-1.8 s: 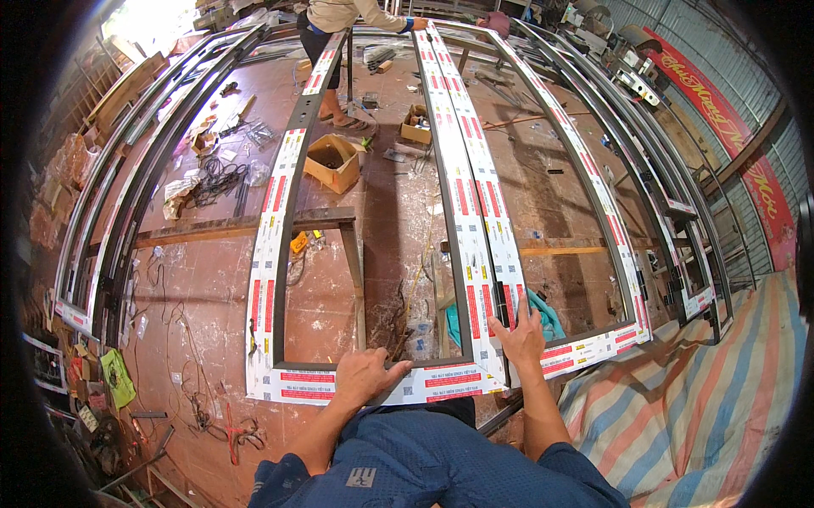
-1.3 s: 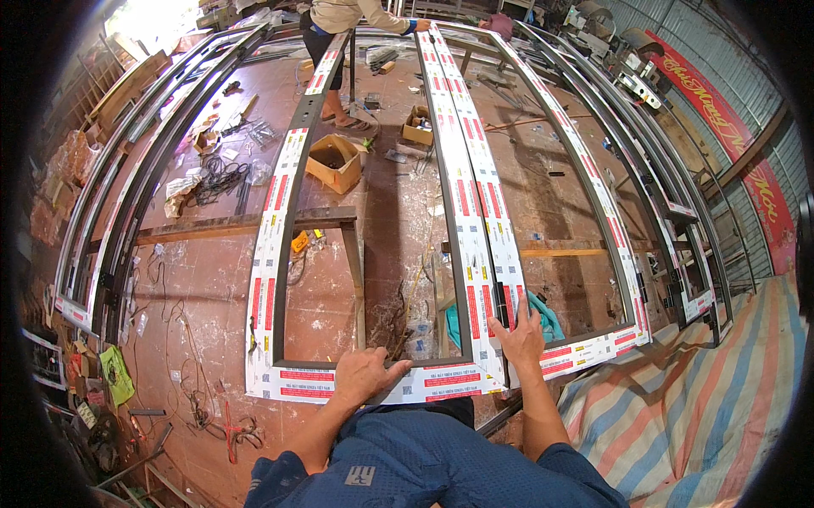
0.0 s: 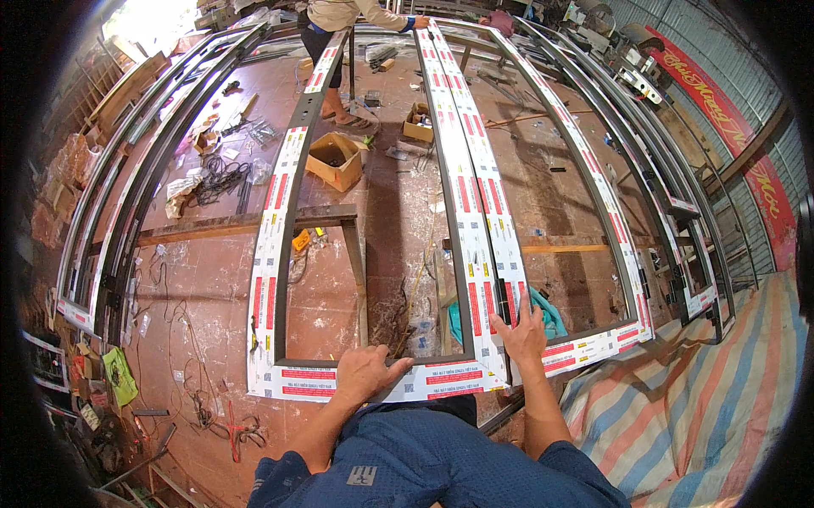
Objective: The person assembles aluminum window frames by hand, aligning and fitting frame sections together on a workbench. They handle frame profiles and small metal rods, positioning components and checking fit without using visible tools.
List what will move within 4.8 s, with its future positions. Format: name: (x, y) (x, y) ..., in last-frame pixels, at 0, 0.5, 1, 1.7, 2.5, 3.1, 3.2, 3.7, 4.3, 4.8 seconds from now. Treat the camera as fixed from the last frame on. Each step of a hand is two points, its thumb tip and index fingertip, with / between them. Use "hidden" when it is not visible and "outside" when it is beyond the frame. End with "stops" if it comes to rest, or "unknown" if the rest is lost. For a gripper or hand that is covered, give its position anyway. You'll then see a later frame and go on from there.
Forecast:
aluminum window frame with white and red film: (371, 204) (371, 204) (371, 204) (371, 204) (371, 204) (371, 204) (371, 204) (374, 199) (370, 181) (425, 157)
left hand: (410, 362)/(381, 361) (410, 363)/(383, 359) (410, 361)/(382, 361) (410, 361)/(382, 361) (408, 361)/(384, 355) (230, 395)/(246, 389) (254, 386)/(270, 375) (279, 362)/(286, 353) (251, 354)/(266, 363) (423, 343)/(525, 316)
right hand: (493, 320)/(529, 293) (492, 320)/(528, 294) (492, 320)/(529, 294) (493, 319)/(529, 293) (492, 320)/(528, 294) (493, 319)/(528, 293) (491, 317)/(526, 291) (491, 318)/(525, 292) (492, 317)/(524, 293) (509, 327)/(522, 297)

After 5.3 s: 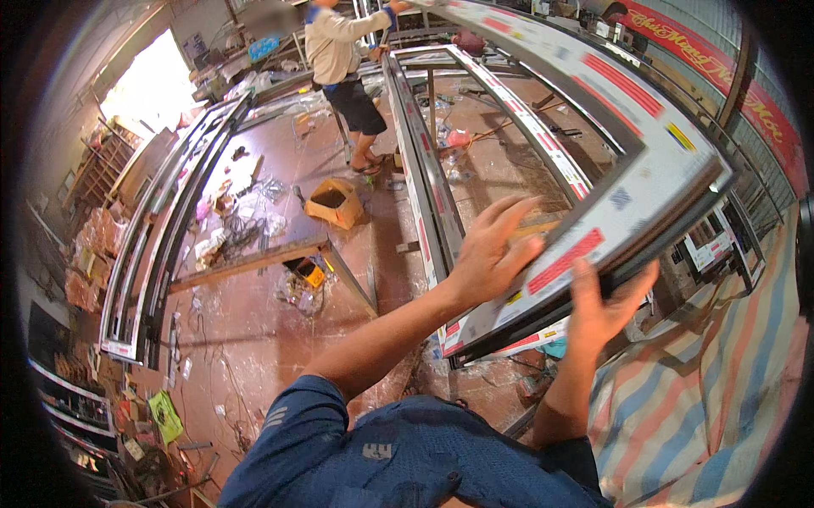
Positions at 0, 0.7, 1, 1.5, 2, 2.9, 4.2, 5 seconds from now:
aluminum window frame with white and red film: (509, 146) (519, 195) (520, 202) (508, 197) (520, 191) (544, 191) (519, 178) (510, 180)
left hand: (527, 244)/(516, 203) (465, 286)/(430, 276) (465, 288)/(428, 275) (437, 301)/(448, 301) (456, 311)/(461, 313) (469, 323)/(464, 322) (466, 306)/(484, 316) (435, 323)/(439, 326)
right hand: (576, 261)/(636, 239) (632, 287)/(623, 292) (641, 295)/(634, 316) (502, 317)/(517, 295) (469, 325)/(484, 277) (485, 329)/(497, 281) (477, 316)/(493, 276) (464, 307)/(481, 282)

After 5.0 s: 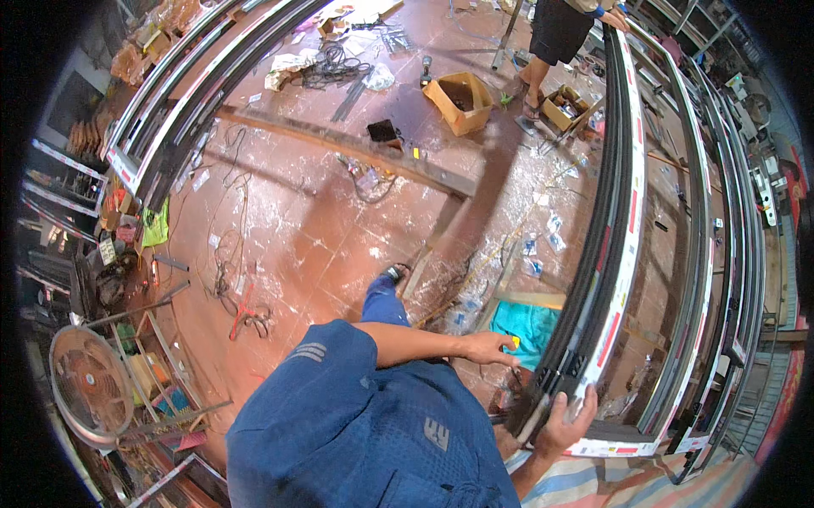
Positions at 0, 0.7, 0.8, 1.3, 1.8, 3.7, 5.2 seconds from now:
aluminum window frame with white and red film: (655, 260) (670, 174) (670, 174) (670, 174) (670, 174) hidden hidden
left hand: (516, 363)/(511, 355) (357, 98)/(347, 91) (353, 94)/(341, 88) (360, 103)/(345, 103) (376, 120)/(372, 114) (323, 143)/(319, 139) (340, 128)/(330, 122)
right hand: (562, 398)/(590, 387) (429, 161)/(442, 154) (422, 169)/(435, 166) (425, 167)/(446, 162) (423, 167)/(444, 162) (364, 183)/(376, 181) (360, 87)/(362, 85)

